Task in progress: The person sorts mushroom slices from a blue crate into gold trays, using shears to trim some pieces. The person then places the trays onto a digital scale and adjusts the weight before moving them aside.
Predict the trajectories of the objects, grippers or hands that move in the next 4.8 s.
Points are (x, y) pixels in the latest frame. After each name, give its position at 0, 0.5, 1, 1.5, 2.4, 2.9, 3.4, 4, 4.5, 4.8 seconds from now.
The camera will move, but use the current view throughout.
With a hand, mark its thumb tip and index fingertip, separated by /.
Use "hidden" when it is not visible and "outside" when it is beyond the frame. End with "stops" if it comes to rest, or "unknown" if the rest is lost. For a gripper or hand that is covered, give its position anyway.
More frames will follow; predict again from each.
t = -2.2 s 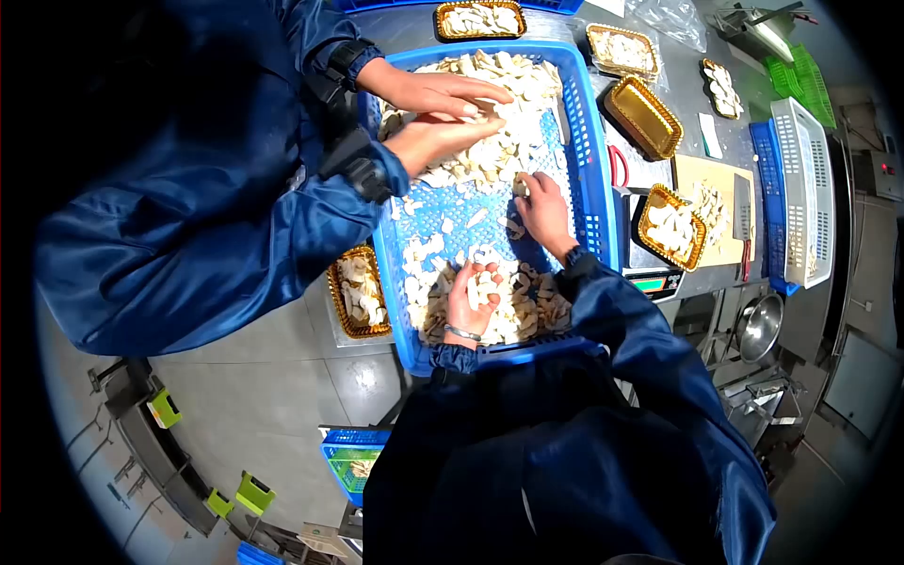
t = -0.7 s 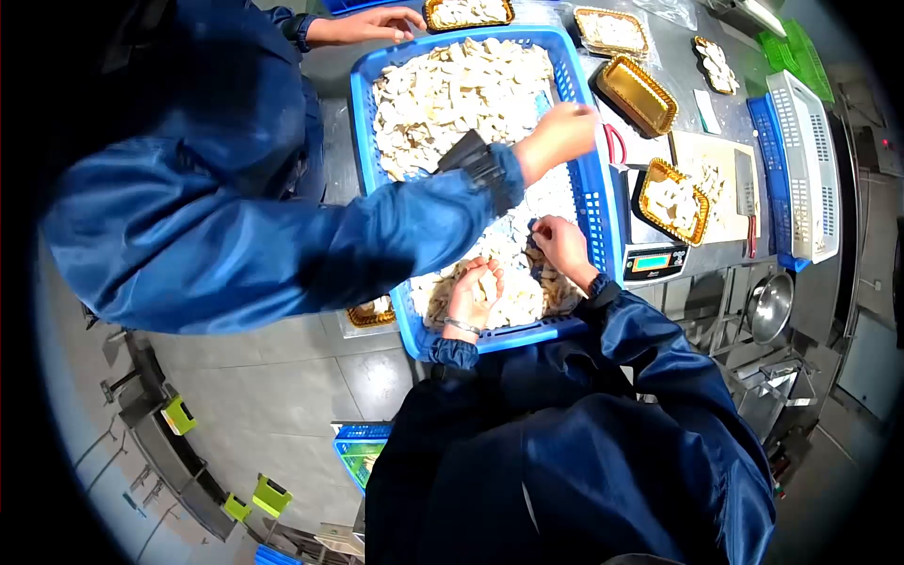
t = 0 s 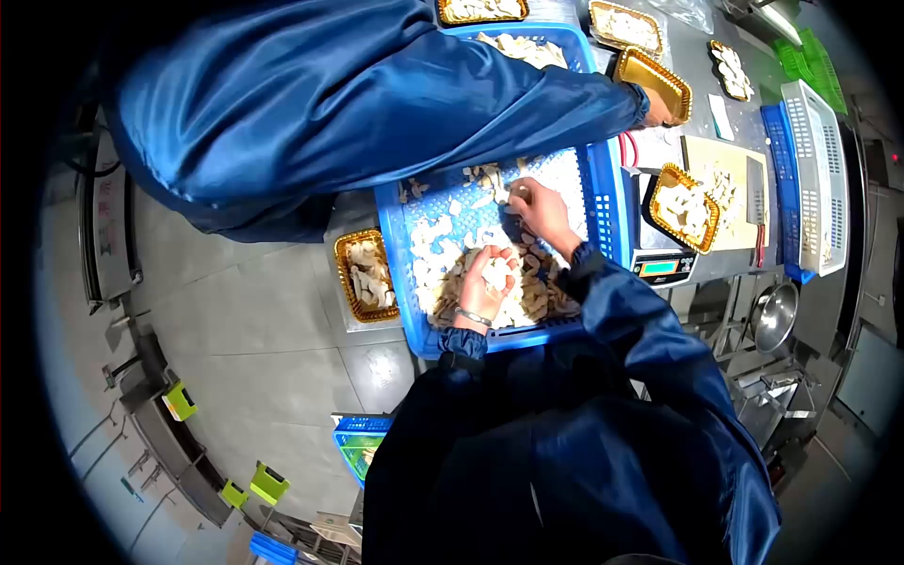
handful of mushroom slices: (496, 271) (518, 265) (674, 231) (700, 210) (655, 259) (653, 259) (655, 260) (664, 265) (648, 257) (650, 258)
left hand: (485, 244)/(494, 247) (512, 238)/(520, 239) (670, 215)/(676, 200) (698, 199)/(696, 180) (654, 235)/(658, 227) (656, 233)/(661, 229) (660, 234)/(663, 231) (666, 238)/(672, 241) (646, 228)/(654, 229) (650, 229)/(656, 231)
right hand: (511, 197)/(516, 191) (553, 253)/(549, 249) (682, 240)/(681, 223) (717, 216)/(711, 209) (672, 311)/(664, 311) (722, 245)/(717, 245) (717, 230)/(718, 231) (739, 228)/(732, 225) (726, 237)/(720, 239) (726, 238)/(720, 239)

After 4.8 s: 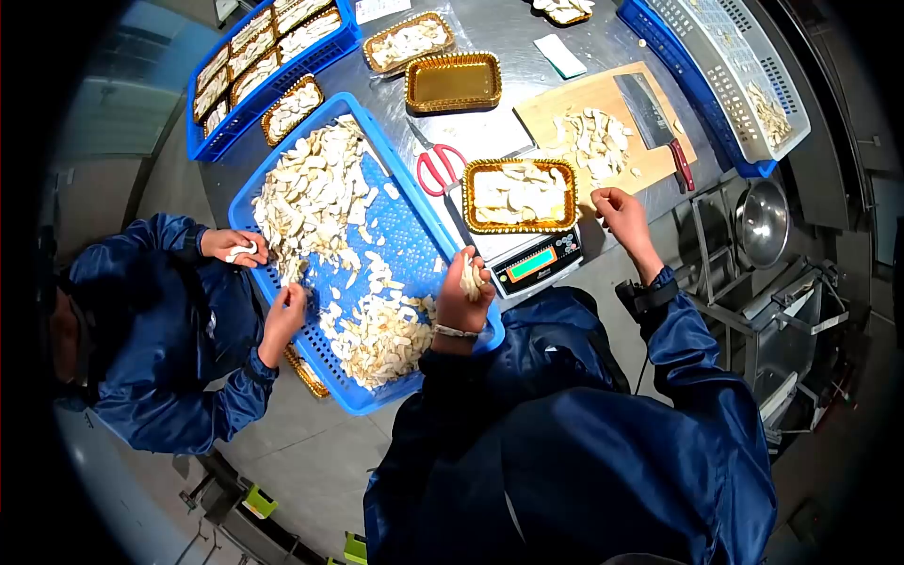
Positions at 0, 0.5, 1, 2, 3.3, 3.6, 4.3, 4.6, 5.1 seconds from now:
gold tray filled with mushroom slices: (520, 195) (520, 195) (520, 195) (520, 195) (520, 195) (520, 195) (518, 196) (518, 196) (461, 117)
handful of mushroom slices: (472, 277) (487, 262) (496, 257) (492, 250) (487, 270) (474, 267) (475, 267) (471, 267) (442, 279)
left hand: (457, 250)/(469, 246) (483, 250)/(486, 233) (481, 232)/(491, 217) (476, 233)/(486, 211) (473, 248)/(486, 244) (460, 246)/(473, 240) (459, 246)/(471, 242) (454, 247)/(466, 241) (419, 262)/(430, 254)
right hand: (595, 194)/(594, 197) (546, 178)/(549, 177) (543, 159)/(542, 149) (554, 203)/(538, 212) (598, 189)/(596, 192) (595, 200)/(592, 205) (572, 201)/(572, 205) (571, 205)/(573, 209) (526, 114)/(533, 120)

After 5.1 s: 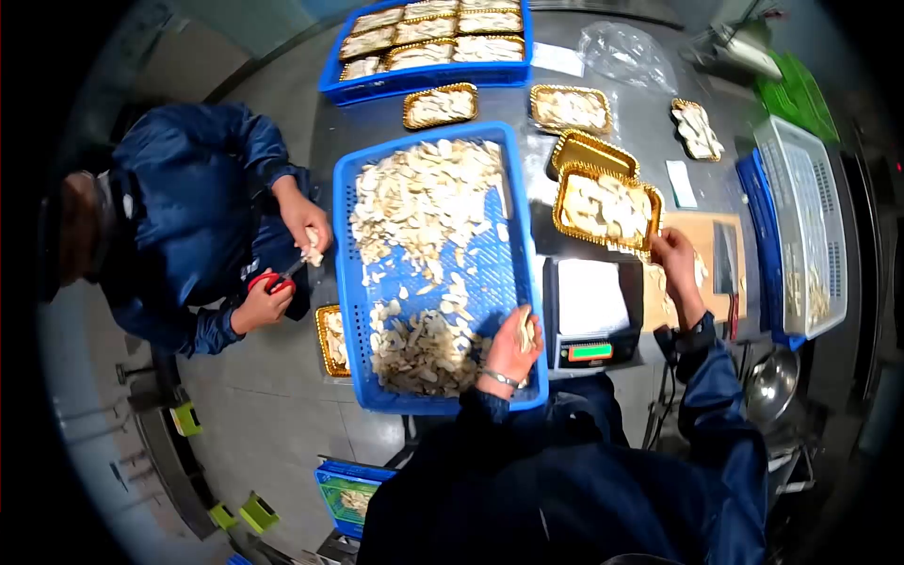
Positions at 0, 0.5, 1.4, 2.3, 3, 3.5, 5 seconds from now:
gold tray filled with mushroom slices: (607, 209) (422, 102) (440, 106) stops
gold plastic tray: (593, 153) (593, 153) (579, 160) (591, 195) (607, 272) stops
handful of mushroom slices: (527, 332) (491, 349) (430, 377) (450, 380) (412, 373) (353, 378) (417, 347)
left hand: (514, 308)/(527, 306) (408, 392)/(415, 388) (413, 362)/(422, 354) (431, 363)/(440, 358) (398, 355)/(405, 346) (344, 362)/(348, 358) (415, 324)/(427, 311)
right hand: (652, 231)/(654, 239) (452, 97)/(457, 96) (578, 183)/(580, 165) (600, 226)/(598, 221) (491, 258)/(497, 250) (499, 214)/(504, 217) (432, 339)/(435, 339)

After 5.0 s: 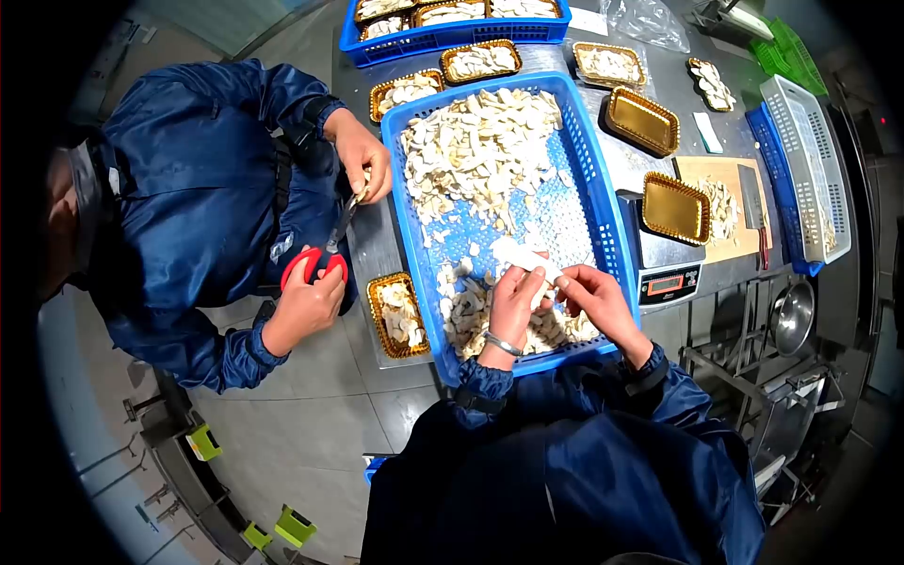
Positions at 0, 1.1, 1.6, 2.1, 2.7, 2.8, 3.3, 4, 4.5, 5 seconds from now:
handful of mushroom slices: (538, 292) hidden hidden (528, 306) (500, 312) (504, 305) (496, 311) (479, 309) (521, 322) (506, 308)
long white mushroom slice: (524, 258) (712, 124) hidden hidden hidden hidden hidden hidden hidden hidden
left hand: (538, 266)/(542, 252) (556, 283)/(553, 275) (604, 256)/(605, 255) (528, 299)/(522, 285) (489, 290)/(495, 284) (491, 285)/(501, 282) (482, 286)/(494, 285) (473, 287)/(474, 277) (522, 298)/(518, 286) (491, 281)/(502, 283)
right hand: (563, 278)/(558, 280) (725, 143)/(720, 145) (719, 105)/(715, 110) (570, 205)/(563, 207) (534, 249)/(536, 257) (523, 256)/(527, 260) (517, 212)/(517, 196) (528, 231)/(535, 208) (512, 147)/(538, 135) (586, 228)/(580, 222)

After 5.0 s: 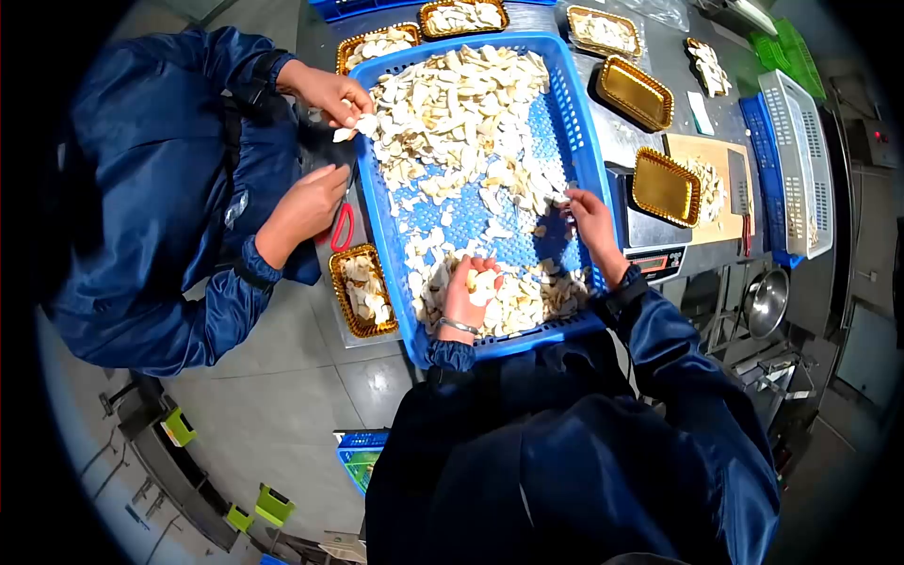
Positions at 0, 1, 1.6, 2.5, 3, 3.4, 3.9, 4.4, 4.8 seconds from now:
handful of mushroom slices: (482, 285) (510, 274) (482, 272) (493, 281) (494, 280) (491, 283) (483, 284) (501, 278) (497, 271)
left hand: (466, 255)/(478, 257) (492, 243)/(506, 243) (458, 247)/(474, 247) (485, 258)/(489, 253) (481, 253)/(491, 257) (483, 260)/(487, 254) (475, 263)/(477, 256) (484, 244)/(506, 245) (480, 244)/(498, 238)
right hand: (571, 200)/(564, 194) (536, 266)/(536, 260) (506, 239)/(513, 236) (542, 211)/(548, 213) (538, 227)/(547, 225) (526, 213)/(531, 213) (517, 202)/(530, 204) (534, 238)/(536, 233) (556, 230)/(550, 224)

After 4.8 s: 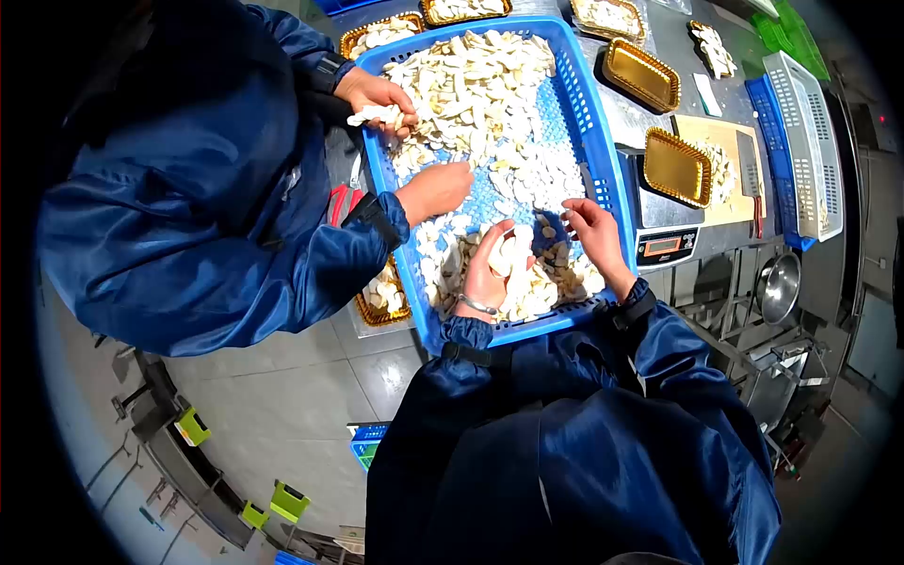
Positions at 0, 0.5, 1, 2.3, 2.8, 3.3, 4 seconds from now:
handful of mushroom slices: (510, 253) (480, 262) (485, 251) (469, 207) (466, 209) (566, 210) (675, 162)
left hand: (492, 225)/(510, 220) (472, 244)/(469, 236) (477, 234)/(471, 226) (483, 199)/(464, 187) (474, 202)/(459, 189) (571, 189)/(561, 172) (670, 170)/(663, 158)
right hand: (568, 211)/(562, 206) (522, 191)/(531, 188) (512, 194)/(519, 179) (483, 88)/(488, 91) (512, 121)/(512, 125) (683, 160)/(679, 161) (722, 164)/(714, 157)

